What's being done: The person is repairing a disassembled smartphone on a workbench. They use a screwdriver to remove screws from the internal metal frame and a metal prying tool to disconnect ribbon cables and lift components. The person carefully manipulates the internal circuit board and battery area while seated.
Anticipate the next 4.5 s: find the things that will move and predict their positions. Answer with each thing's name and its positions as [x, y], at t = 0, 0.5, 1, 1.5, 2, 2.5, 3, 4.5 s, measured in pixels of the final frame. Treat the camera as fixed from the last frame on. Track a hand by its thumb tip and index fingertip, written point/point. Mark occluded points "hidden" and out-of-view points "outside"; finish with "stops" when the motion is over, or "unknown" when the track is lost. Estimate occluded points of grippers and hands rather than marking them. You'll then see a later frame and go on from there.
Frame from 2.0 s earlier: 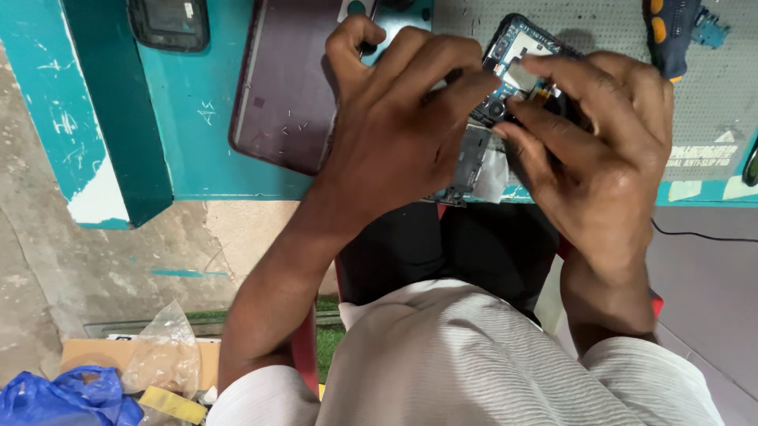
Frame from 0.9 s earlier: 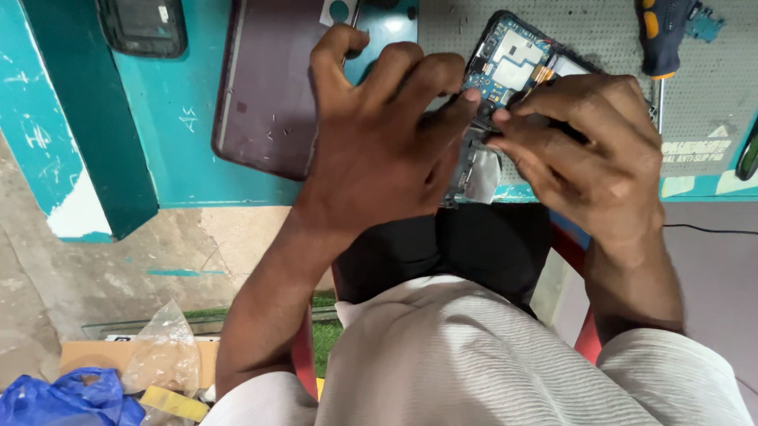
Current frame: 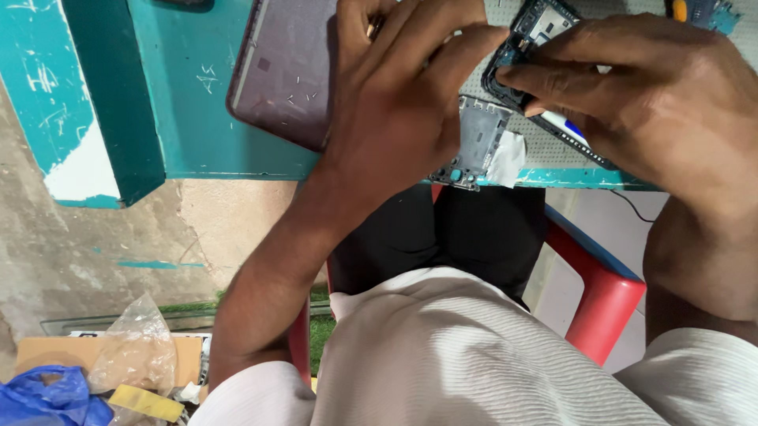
small black camera module: [506, 73] [501, 75] [501, 73] [513, 81] [522, 87] [533, 112] [529, 107] [507, 99]
left hand: [442, 76]/[496, 28] [469, 88]/[489, 56] [457, 81]/[486, 54] [478, 76]/[492, 59] [484, 86]/[494, 71] [517, 135]/[515, 129] [523, 128]/[509, 104] [462, 95]/[490, 81]
right hand: [548, 104]/[508, 71] [538, 102]/[521, 72] [545, 85]/[522, 86] [528, 94]/[535, 60] [520, 114]/[573, 48] [553, 114]/[688, 23] [516, 132]/[574, 76] [525, 126]/[522, 101]

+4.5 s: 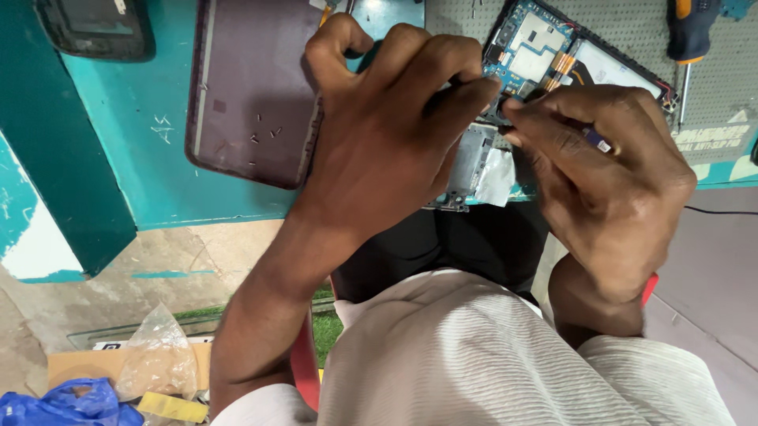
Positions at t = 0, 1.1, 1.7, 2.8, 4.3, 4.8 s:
left hand: [448, 112]/[478, 96] [440, 100]/[477, 87] [437, 98]/[476, 84] [445, 103]/[473, 95] stops
right hand: [523, 136]/[517, 113] [552, 133]/[524, 109] [536, 124]/[529, 113] [521, 132]/[510, 118] [500, 153]/[533, 111] [510, 151]/[536, 117]

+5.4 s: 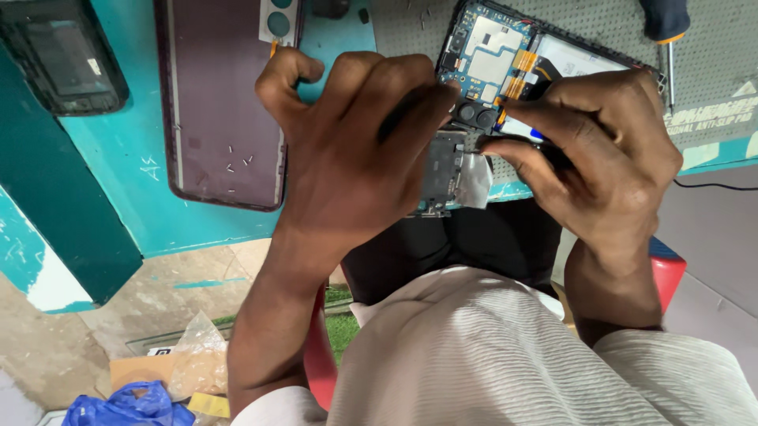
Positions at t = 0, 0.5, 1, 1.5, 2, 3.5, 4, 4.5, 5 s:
small black camera module: [476, 115] [484, 113] [486, 127] [480, 132] [470, 114] [466, 119] [468, 118] [469, 116] [459, 119]
left hand: [409, 121]/[438, 98] [436, 112]/[458, 88] [468, 145]/[448, 128] [454, 151]/[457, 149] [403, 117]/[436, 102] [412, 127]/[439, 116] [414, 124]/[437, 115] [408, 130]/[428, 106] [409, 138]/[427, 104]
right hand: [486, 159]/[520, 110] [489, 153]/[525, 105] [507, 140]/[560, 94] [484, 140]/[508, 108] [493, 140]/[487, 128] [488, 140]/[476, 133] [483, 145]/[490, 135] [471, 151]/[480, 139] [470, 132]/[468, 121]

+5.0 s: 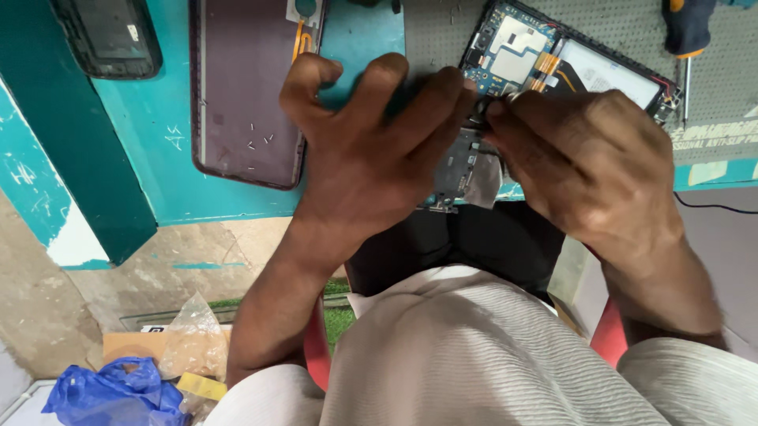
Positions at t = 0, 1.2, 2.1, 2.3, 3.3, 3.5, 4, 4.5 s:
small black camera module: [481, 112] [469, 118] [472, 106] [467, 106] [478, 117] stops
left hand: [430, 128]/[451, 94] [427, 139]/[439, 113] [423, 133]/[432, 117] [412, 129]/[432, 96] [436, 126]/[445, 103] [448, 123]/[459, 104] [442, 138]/[451, 112] [430, 134]/[444, 107]
right hand: [490, 127]/[490, 114] [492, 123]/[501, 105] [482, 122]/[482, 113] [492, 119]/[493, 96] [514, 127]/[507, 113] [512, 126]/[497, 113] [502, 143]/[493, 112] [499, 135]/[498, 125]

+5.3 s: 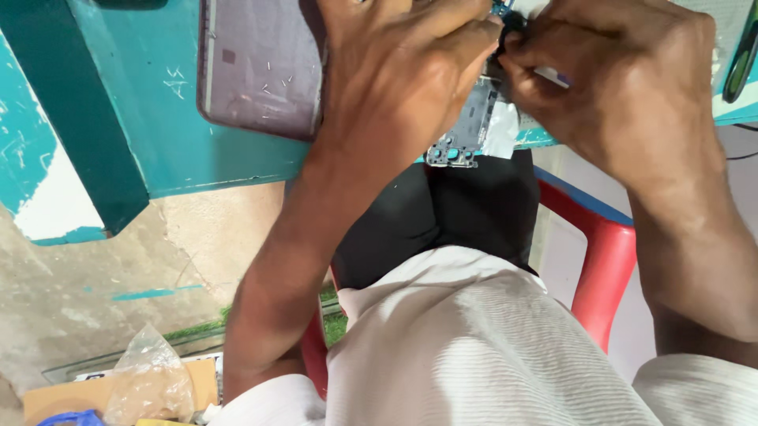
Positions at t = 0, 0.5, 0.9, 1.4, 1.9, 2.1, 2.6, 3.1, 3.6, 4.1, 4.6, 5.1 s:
left hand: [480, 48]/[488, 25] [482, 45]/[484, 33] [470, 57]/[482, 36] [476, 65]/[480, 44] [471, 61]/[476, 38] [471, 66]/[474, 43] [462, 69]/[483, 44] [470, 50]/[488, 27] [464, 54]/[482, 31] [461, 64]/[482, 36] [456, 70]/[483, 33] [463, 74]/[485, 33]
right hand: [535, 68]/[532, 55] [524, 62]/[525, 58] [515, 75]/[509, 61] [520, 76]/[521, 38] [574, 79]/[582, 44] [626, 73]/[627, 48] outside [680, 17]/[684, 5] [688, 102]/[684, 100] [672, 142]/[658, 144] [651, 164]/[674, 125] [648, 160]/[674, 130]

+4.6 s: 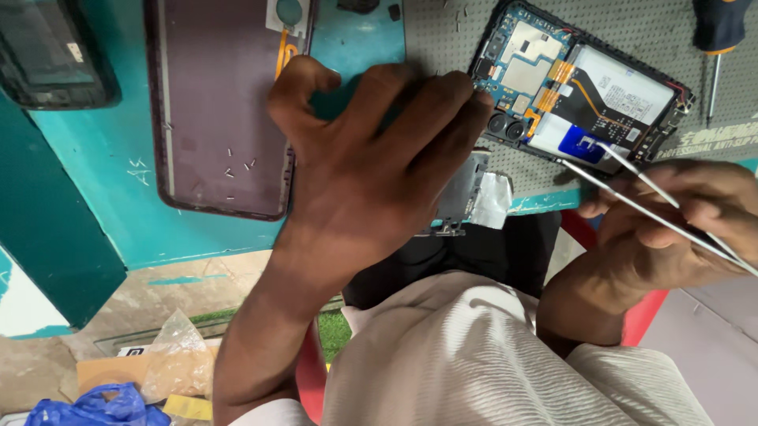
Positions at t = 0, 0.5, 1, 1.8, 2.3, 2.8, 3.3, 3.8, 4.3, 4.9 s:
small black camera module: [506, 125] [506, 125] [506, 125] [506, 125] [506, 125] [506, 125] [504, 137] hidden hidden [481, 126]
metal tweezers: [663, 211] [662, 202] [618, 249] [594, 244] [623, 259] [648, 226] [595, 159] [551, 182] [525, 194] [539, 190]
left hand: [435, 142]/[465, 107] [443, 146]/[468, 108] [459, 154]/[478, 132] [455, 138]/[466, 130] [448, 140]/[463, 120] [442, 146]/[461, 112] [444, 156]/[463, 132] [441, 148]/[458, 129] [444, 143]/[479, 98] [429, 138]/[436, 131]
right hand: [668, 244]/[705, 199] [671, 227]/[711, 194] [578, 230]/[607, 224] [541, 220]/[580, 221] [569, 215]/[579, 190] [661, 221]/[681, 217] [544, 147]/[557, 122] [510, 147]/[528, 139] [490, 172]/[512, 146] [501, 151]/[532, 149]

